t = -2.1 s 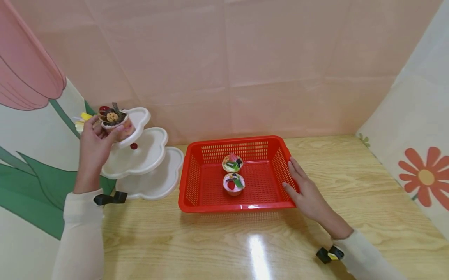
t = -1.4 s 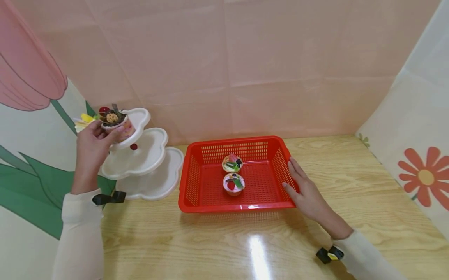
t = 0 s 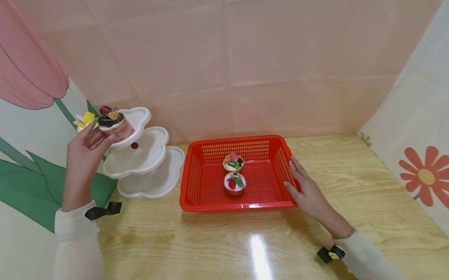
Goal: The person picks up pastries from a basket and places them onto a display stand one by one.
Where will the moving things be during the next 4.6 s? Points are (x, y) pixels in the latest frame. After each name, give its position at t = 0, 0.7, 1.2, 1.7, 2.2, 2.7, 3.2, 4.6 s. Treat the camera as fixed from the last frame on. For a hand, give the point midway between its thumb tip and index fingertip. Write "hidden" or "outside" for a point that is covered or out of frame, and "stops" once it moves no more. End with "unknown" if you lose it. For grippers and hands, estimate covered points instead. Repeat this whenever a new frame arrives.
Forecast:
left hand: (111, 127) (107, 136) (126, 148) (164, 154) (195, 158) (215, 159) (228, 172) (242, 183)

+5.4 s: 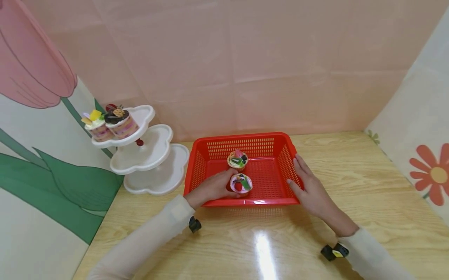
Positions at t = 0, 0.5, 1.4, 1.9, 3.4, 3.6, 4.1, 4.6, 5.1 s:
pink-frosted cupcake with strawberry and leaf: (241, 184) (241, 185) (239, 183) (238, 177) (205, 158) (197, 157) (174, 156) (158, 153) (152, 150)
left hand: (248, 186) (248, 186) (246, 185) (246, 179) (212, 160) (203, 159) (180, 157) (164, 155) (157, 152)

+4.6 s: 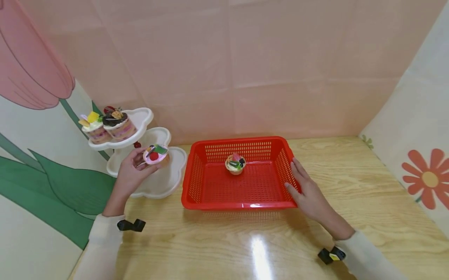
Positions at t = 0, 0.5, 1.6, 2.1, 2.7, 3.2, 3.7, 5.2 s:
left hand: (162, 157) (155, 154) (154, 152) (149, 152) (130, 156) (132, 163) (150, 160) (222, 132)

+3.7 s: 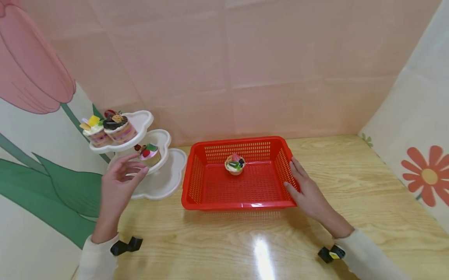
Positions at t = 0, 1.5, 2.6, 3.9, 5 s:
left hand: (150, 162) (221, 133) (243, 154) (245, 166) (247, 167)

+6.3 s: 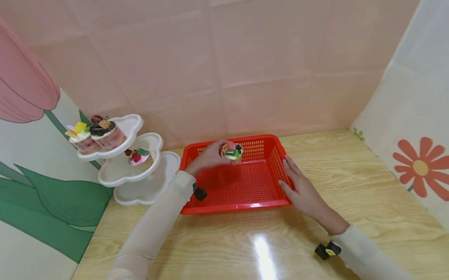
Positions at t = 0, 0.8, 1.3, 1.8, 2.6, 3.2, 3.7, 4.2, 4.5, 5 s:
cream cupcake with mixed fruit topping: (231, 152) (219, 142) (213, 140) (202, 143) (182, 153) (166, 161) (149, 165) (131, 172) (120, 175) (106, 171)
left hand: (242, 154) (230, 143) (225, 141) (213, 144) (193, 153) (177, 161) (159, 165) (142, 172) (131, 175) (119, 172)

